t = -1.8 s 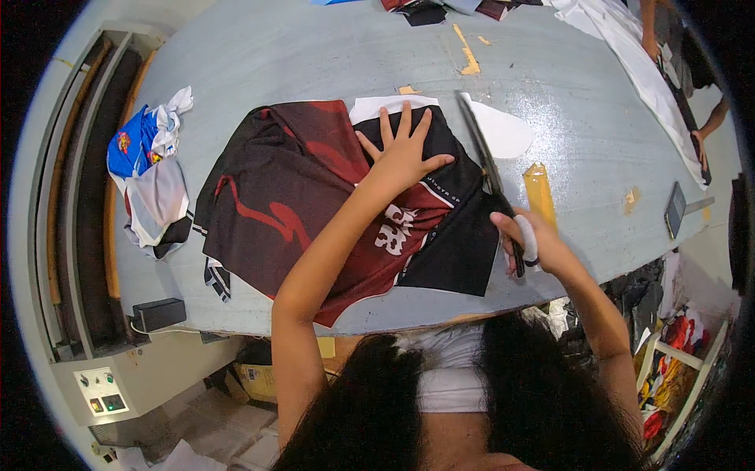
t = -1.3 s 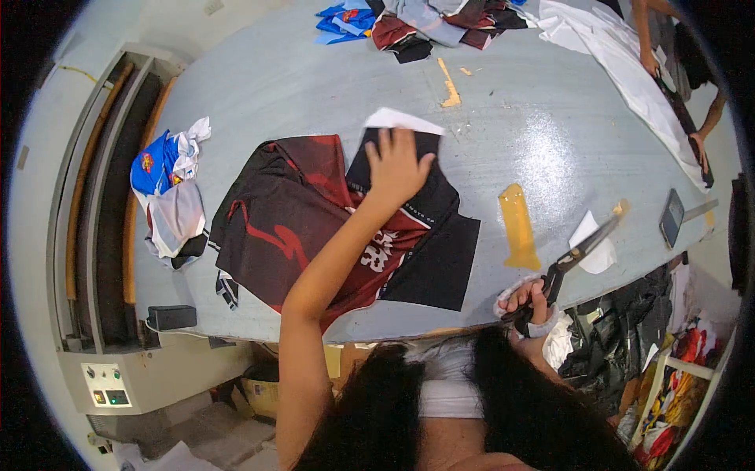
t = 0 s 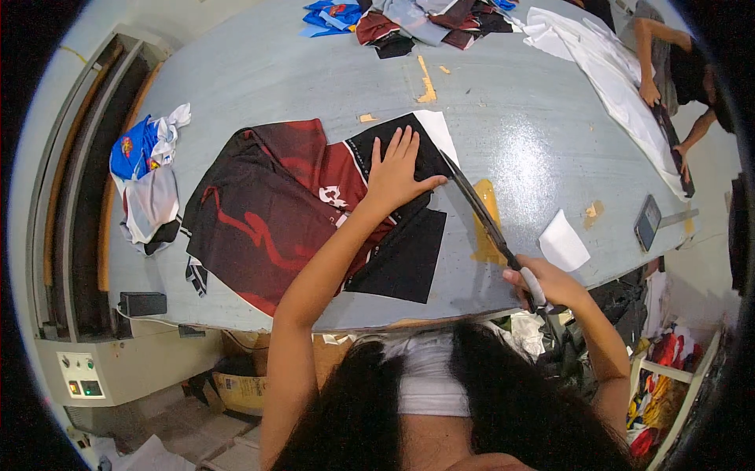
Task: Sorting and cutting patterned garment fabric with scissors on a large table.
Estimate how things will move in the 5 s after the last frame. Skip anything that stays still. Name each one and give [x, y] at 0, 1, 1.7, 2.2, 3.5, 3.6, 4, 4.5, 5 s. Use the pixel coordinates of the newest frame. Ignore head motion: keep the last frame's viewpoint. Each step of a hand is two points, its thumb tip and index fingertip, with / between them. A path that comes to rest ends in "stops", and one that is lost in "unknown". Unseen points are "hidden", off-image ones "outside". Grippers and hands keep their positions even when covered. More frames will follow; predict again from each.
large black tailor's scissors: [495, 235] [482, 223] [471, 212] [463, 204] [479, 207] [495, 236] [551, 306] [566, 209] [569, 196]
black and maroon jersey piece with sleeves: [309, 212] [309, 212] [309, 212] [309, 212] [309, 212] [309, 212] [309, 212] [293, 220] [314, 205]
narrow white fabric strip: [439, 132] [439, 132] [439, 132] [439, 132] [488, 148] hidden hidden hidden hidden
right hand: [504, 271]/[517, 284] [490, 260]/[512, 268] [478, 247]/[495, 255] [467, 229]/[492, 246] [485, 226]/[486, 252] [499, 246]/[486, 277] [531, 303]/[513, 310] [552, 225]/[544, 242] [558, 215]/[549, 235]

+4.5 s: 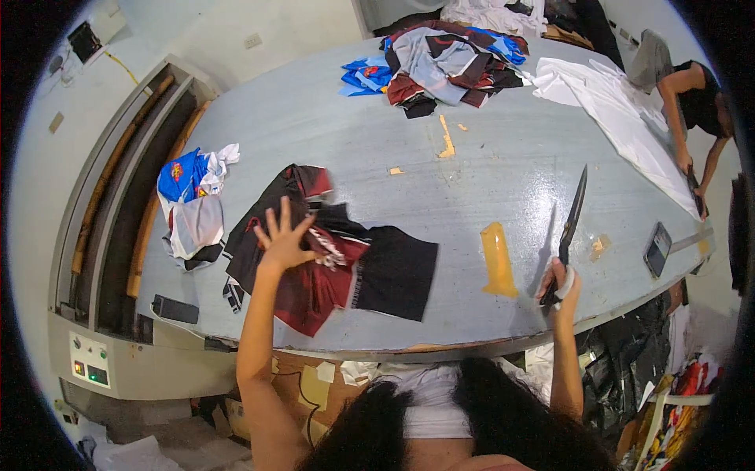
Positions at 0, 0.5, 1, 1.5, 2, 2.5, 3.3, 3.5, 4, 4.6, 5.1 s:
large black tailor's scissors: [566, 241] [569, 230] [565, 224] [564, 206] [568, 218] [589, 253] [591, 233] stops
black and maroon jersey piece with sleeves: [324, 259] [344, 246] [347, 227] [349, 63] [357, 68] stops
black and maroon jersey panel with sponsor logos: hidden [452, 62] [452, 62] [452, 62] [490, 94] [501, 253] [389, 307] [375, 330] [435, 187] [436, 202] [408, 190]
left hand: [318, 261]/[313, 216] [353, 256]/[357, 218] [333, 193]/[346, 190] [436, 66]/[415, 43] [491, 159]/[493, 155] [340, 225]/[345, 226] [128, 231]/[143, 220] [188, 181]/[190, 180] [424, 216]/[418, 183] [385, 279]/[377, 236] [428, 380]/[455, 382]
right hand: [558, 260]/[552, 277] [564, 251]/[557, 271] [560, 255]/[554, 278] [558, 256]/[550, 280] [556, 263]/[550, 281] [579, 286]/[586, 291] [547, 337]/[538, 336] [581, 252]/[577, 249] [582, 263]/[582, 251] [556, 300]/[544, 293] [498, 273]/[505, 230]

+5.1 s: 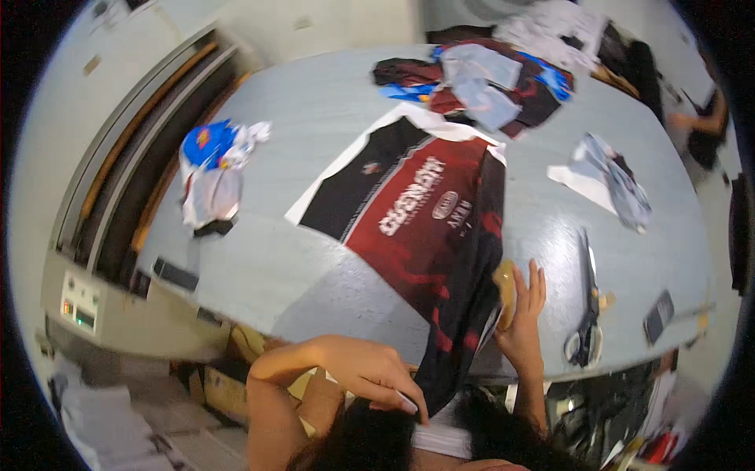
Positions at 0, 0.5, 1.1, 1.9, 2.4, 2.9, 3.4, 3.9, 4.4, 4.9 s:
black and maroon jersey panel with sponsor logos: [425, 218] [395, 225] [395, 267] [408, 255] [412, 235] [396, 258] [400, 237] [380, 262] [369, 239] [369, 239]
pale grey, maroon and black fabric bundle: [211, 198] [211, 198] [211, 198] [211, 198] [211, 198] [211, 198] [211, 198] [211, 198] [225, 219] [238, 239]
left hand: [405, 403]/[430, 409] [390, 371]/[404, 353] [288, 292]/[308, 287] [250, 346]/[266, 319] [291, 184]/[298, 173] [192, 313]/[207, 318] [333, 184]/[328, 174] [281, 181]/[267, 172] [249, 214]/[244, 218] [231, 157]/[205, 165]
right hand: [495, 310]/[511, 271] [384, 391]/[371, 339] [530, 276]/[527, 270] [573, 373]/[567, 359] [521, 206]/[515, 199] [595, 289]/[588, 275] [486, 259]/[495, 229] [472, 293]/[478, 276] [347, 200]/[343, 195] [319, 211]/[312, 203]

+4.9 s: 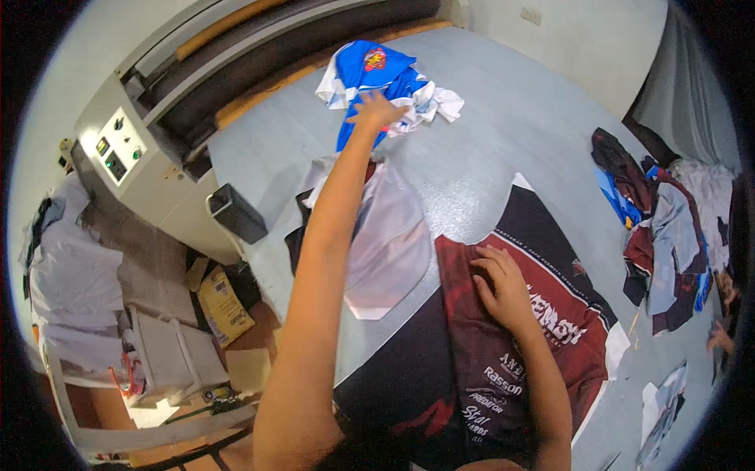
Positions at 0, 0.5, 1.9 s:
blue and white printed fabric: [380, 80] [412, 96] outside
left hand: [410, 108]/[371, 93] [452, 124]/[436, 114] outside
right hand: [480, 277]/[479, 262] [506, 261]/[513, 237] unknown

